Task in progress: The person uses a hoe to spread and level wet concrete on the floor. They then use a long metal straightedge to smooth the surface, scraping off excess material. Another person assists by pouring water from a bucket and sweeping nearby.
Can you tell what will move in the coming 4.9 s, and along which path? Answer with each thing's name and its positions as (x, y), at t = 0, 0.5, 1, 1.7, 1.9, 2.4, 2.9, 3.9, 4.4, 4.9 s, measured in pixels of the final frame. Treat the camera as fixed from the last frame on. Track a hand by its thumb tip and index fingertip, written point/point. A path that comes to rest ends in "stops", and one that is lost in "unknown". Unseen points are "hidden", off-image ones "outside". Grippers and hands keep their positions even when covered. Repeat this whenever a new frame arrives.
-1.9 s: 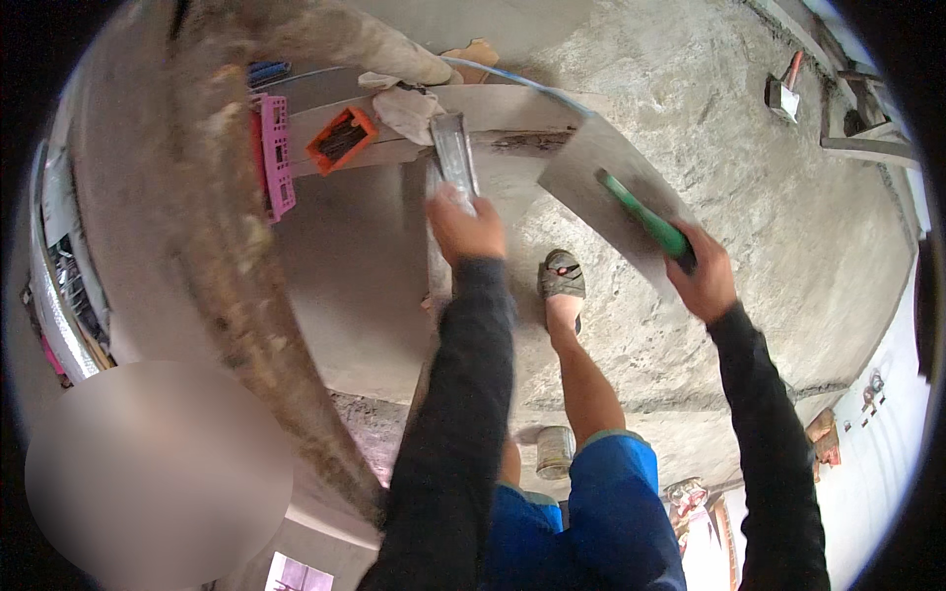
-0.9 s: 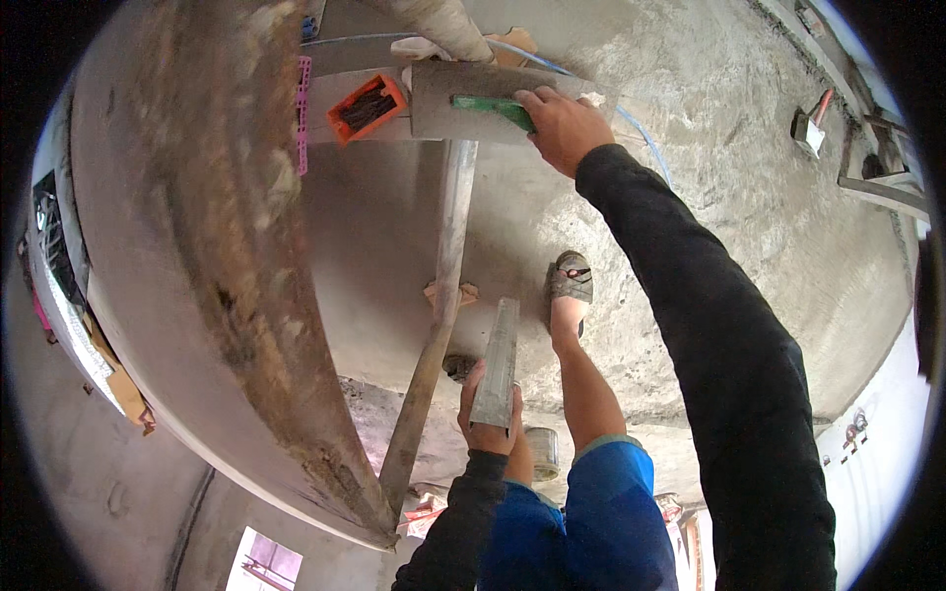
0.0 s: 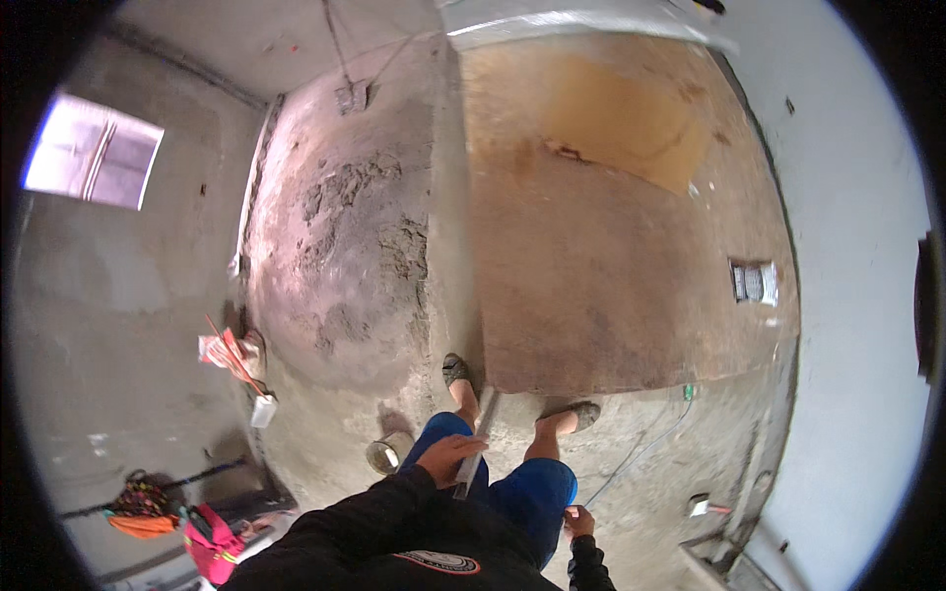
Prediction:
metal channel straightedge: (479, 436) (322, 372) (289, 183) (359, 15) outside outside (330, 22) (306, 54) (308, 55) (306, 71)
left hand: (465, 473)/(486, 447) (334, 400)/(321, 364) (305, 207)/(292, 169) (364, 35)/(364, 12) (357, 10)/outside (347, 57)/(347, 62) (358, 63)/(362, 65) (341, 47)/(348, 42) (346, 46)/(348, 44) (332, 53)/(333, 50)
right hand: (565, 510)/(568, 508) (422, 393)/(423, 396) (370, 188)/(356, 223) (364, 15)/(362, 29) (374, 8)/(389, 10) outside outside/(357, 1) (313, 23)/(310, 31) (313, 28)/(311, 34) (308, 45)/(307, 52)

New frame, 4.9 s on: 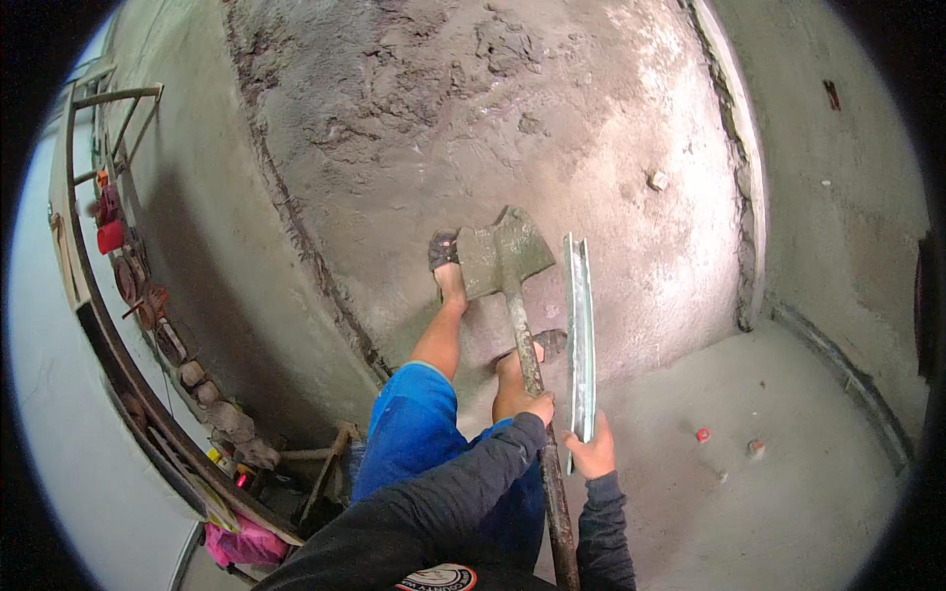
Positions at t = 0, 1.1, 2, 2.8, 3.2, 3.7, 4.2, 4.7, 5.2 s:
metal channel straightedge: (581, 344) (566, 257) (548, 242) (562, 261) (546, 253) (536, 229) (524, 228) (528, 214) (529, 237)
long-handled shovel: (532, 377) (542, 348) (545, 341) stops
left hand: (546, 394)/(545, 405) (552, 355)/(542, 355) (558, 350)/(543, 351) (558, 345)/(538, 346) (562, 348)/(542, 344) stops
right hand: (566, 437)/(586, 414) (588, 300)/(617, 277) (567, 298)/(600, 281) (579, 304)/(614, 284) (552, 308)/(587, 288) (534, 276)/(567, 261) (530, 274)/(561, 257) (534, 264)/(565, 252) (539, 283)/(573, 268)

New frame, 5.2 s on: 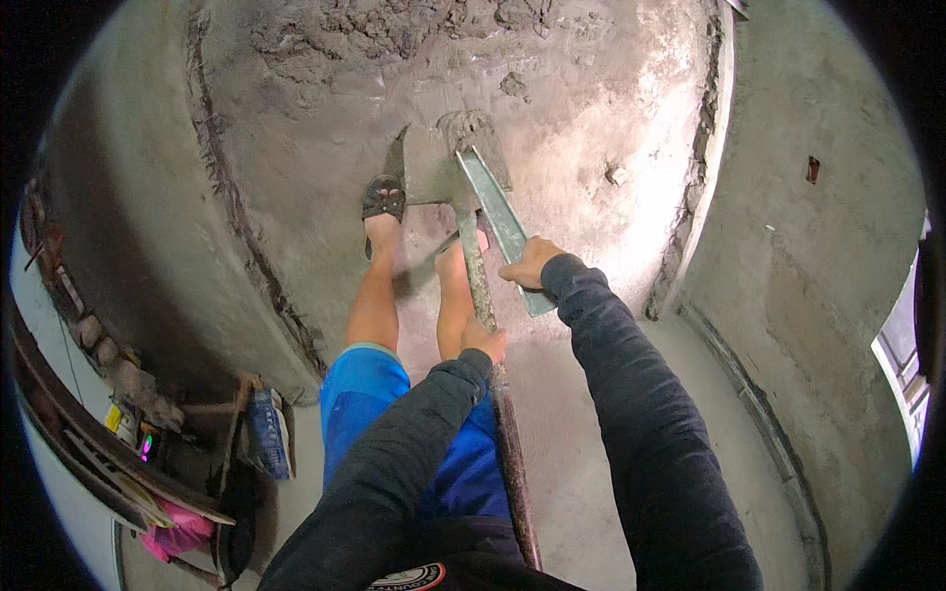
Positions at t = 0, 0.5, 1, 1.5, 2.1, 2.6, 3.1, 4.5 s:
metal channel straightedge: (501, 222) (497, 213) (490, 200) (540, 238) (506, 215) (499, 188) (473, 195) (455, 244)
left hand: (502, 331)/(484, 326) (506, 334)/(488, 329) (503, 332)/(490, 336) (507, 331)/(487, 327) (503, 329)/(485, 327) (504, 331)/(486, 327) (505, 332)/(486, 330) (507, 329)/(507, 327)
right hand: (508, 275)/(538, 260) (501, 264)/(536, 254) (491, 248)/(524, 247) (565, 285)/(594, 272) (519, 267)/(553, 257) (503, 234)/(539, 226) (479, 239)/(510, 230) (461, 292)/(488, 294)

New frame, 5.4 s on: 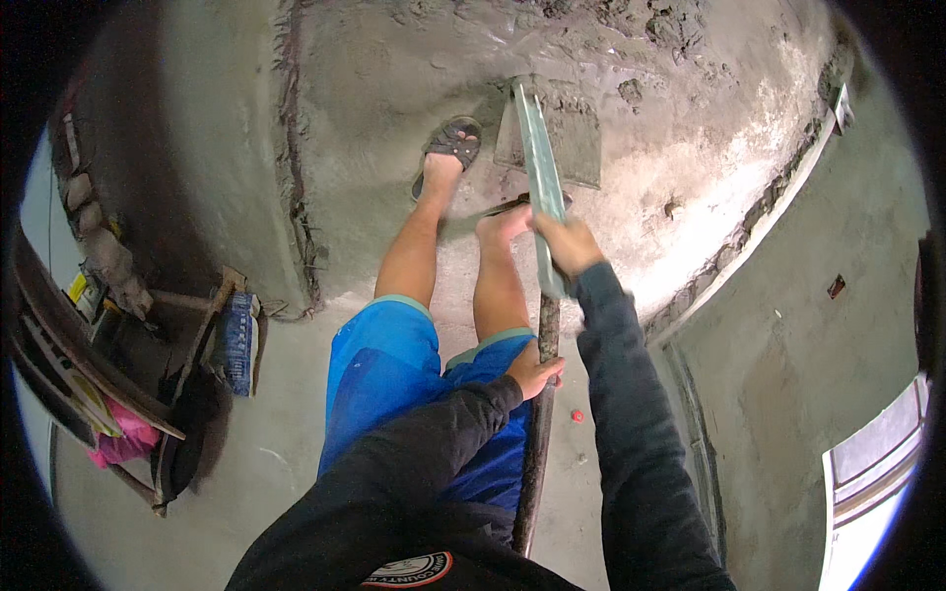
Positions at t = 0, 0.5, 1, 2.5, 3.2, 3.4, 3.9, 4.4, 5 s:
metal channel straightedge: (542, 180) (537, 219) (540, 199) (570, 212) (554, 226) (553, 251) (549, 255) (593, 252) (612, 277)
long-handled shovel: (548, 310) (544, 322) (545, 317) (557, 318) (557, 335) (560, 338) (560, 331) (561, 319) (559, 315)
right hand: (535, 224)/(546, 237) (528, 271)/(541, 280) (525, 245)/(538, 257) (564, 252)/(595, 259) (541, 257)/(562, 284) (539, 284)/(557, 304) (537, 290)/(553, 297) (585, 295)/(612, 304) (615, 328)/(641, 332)

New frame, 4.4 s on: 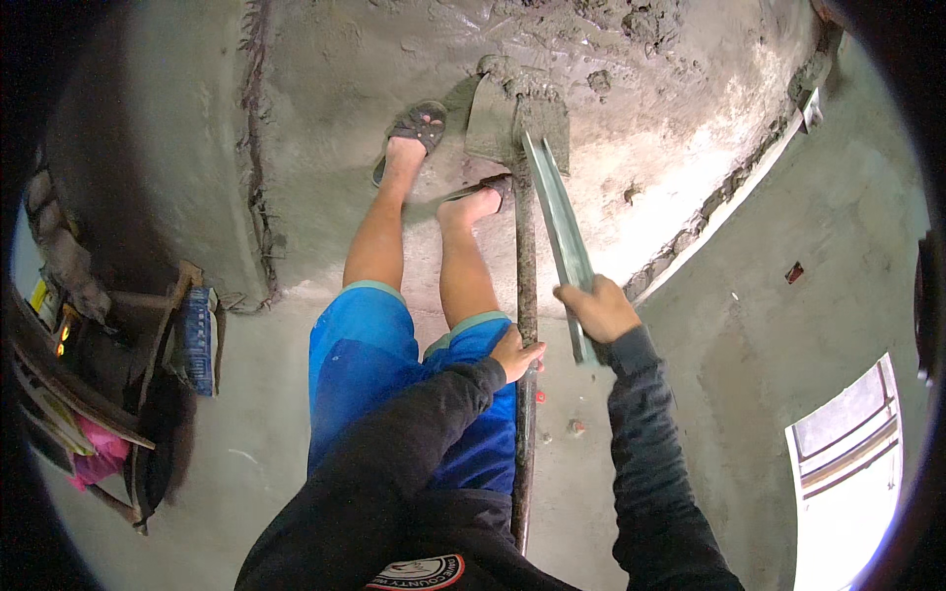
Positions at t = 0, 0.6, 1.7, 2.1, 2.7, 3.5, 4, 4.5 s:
metal channel straightedge: (565, 239) (583, 263) (568, 223) (551, 209) (560, 243) (580, 271) (586, 230) (587, 227)
right hand: (558, 281)/(582, 290) (586, 313)/(610, 317) (567, 269)/(586, 275) (547, 252)/(572, 271) (558, 281)/(589, 293) (576, 312)/(603, 333) (590, 266)/(603, 291) (584, 257)/(605, 276)

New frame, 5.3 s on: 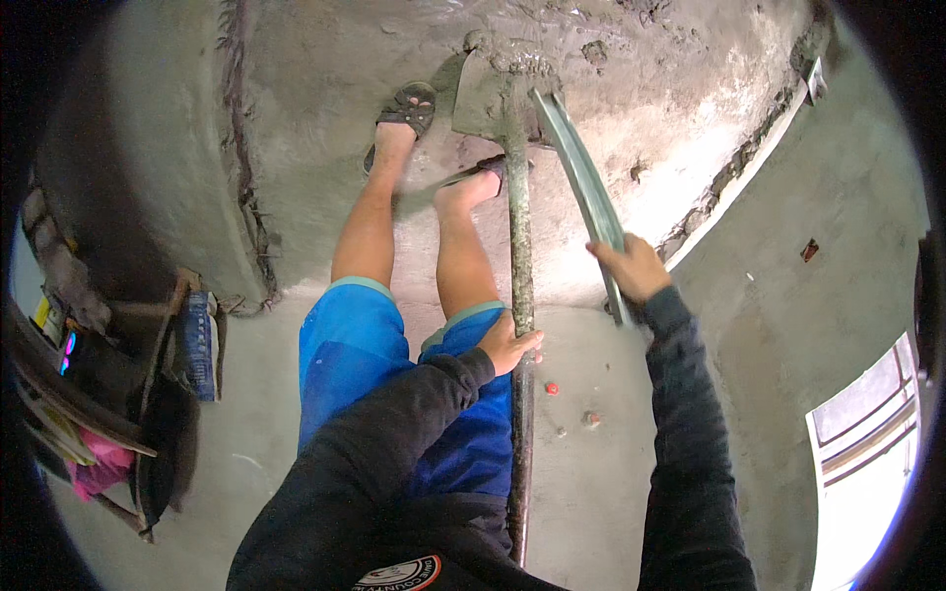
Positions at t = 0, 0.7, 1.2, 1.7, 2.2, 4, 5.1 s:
metal channel straightedge: (591, 199) (660, 141) (576, 155) (563, 159) (623, 257) (556, 320) (592, 340)
long-handled shovel: (522, 293) (522, 292) (520, 289) (520, 289) (516, 286) (494, 285) (492, 273)
left hand: (540, 332)/(527, 330) (541, 335)/(528, 330) (536, 336)/(527, 328) (538, 334)/(530, 325) (531, 269)/(529, 278) (509, 296)/(497, 284) (508, 277)/(493, 279)
right hand: (589, 240)/(616, 257) (624, 228)/(655, 227) (601, 247)/(612, 226) (582, 256)/(601, 239) (581, 325)/(583, 326) (531, 421)/(549, 399) (561, 415)/(578, 408)

